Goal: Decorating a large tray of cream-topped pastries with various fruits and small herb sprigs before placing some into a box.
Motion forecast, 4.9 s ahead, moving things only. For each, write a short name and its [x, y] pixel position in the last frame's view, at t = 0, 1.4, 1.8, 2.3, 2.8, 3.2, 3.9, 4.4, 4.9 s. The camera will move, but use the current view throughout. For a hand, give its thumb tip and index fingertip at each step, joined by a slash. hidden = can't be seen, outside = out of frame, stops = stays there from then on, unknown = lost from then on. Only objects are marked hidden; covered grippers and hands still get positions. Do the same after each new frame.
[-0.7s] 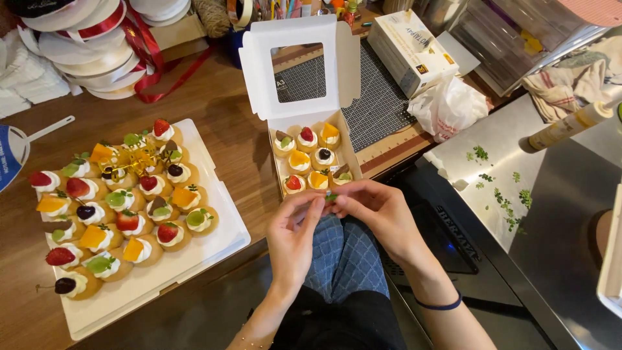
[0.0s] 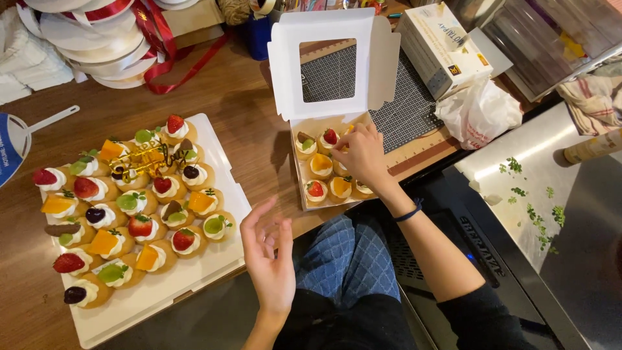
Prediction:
small green herb sprig: hidden [518, 160] [532, 160] [461, 199] [385, 195] [368, 119] [356, 126] [370, 124] [370, 124]
left hand: [286, 223]/[273, 205] [409, 193]/[402, 177] [434, 194]/[428, 176] [443, 202]/[442, 193] [378, 202]/[373, 193] [329, 188]/[326, 173] [292, 197]/[291, 189] [293, 199]/[292, 190] [307, 187]/[298, 175]
right hand: [333, 148]/[338, 149] [517, 164]/[517, 157] [534, 162]/[533, 164] [453, 203]/[442, 199] [378, 204]/[375, 193] [371, 118]/[374, 119] [353, 123]/[361, 123] [357, 115]/[364, 118] [392, 179]/[379, 175]

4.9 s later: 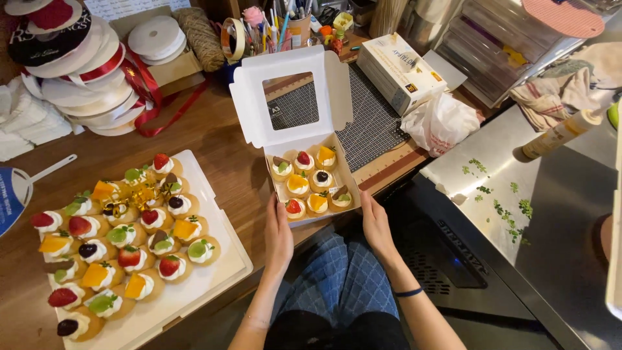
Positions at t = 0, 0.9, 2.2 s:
small white windowed box of pastries: [305, 161] [333, 141] [335, 143]
yellow squeeze bottle: [558, 135] [558, 135] [519, 120]
left hand: [281, 203]/[276, 194] [306, 158]/[289, 152] [253, 147]/[252, 136]
right hand: [362, 188]/[353, 188] [388, 161]/[380, 164] [500, 126]/[547, 107]

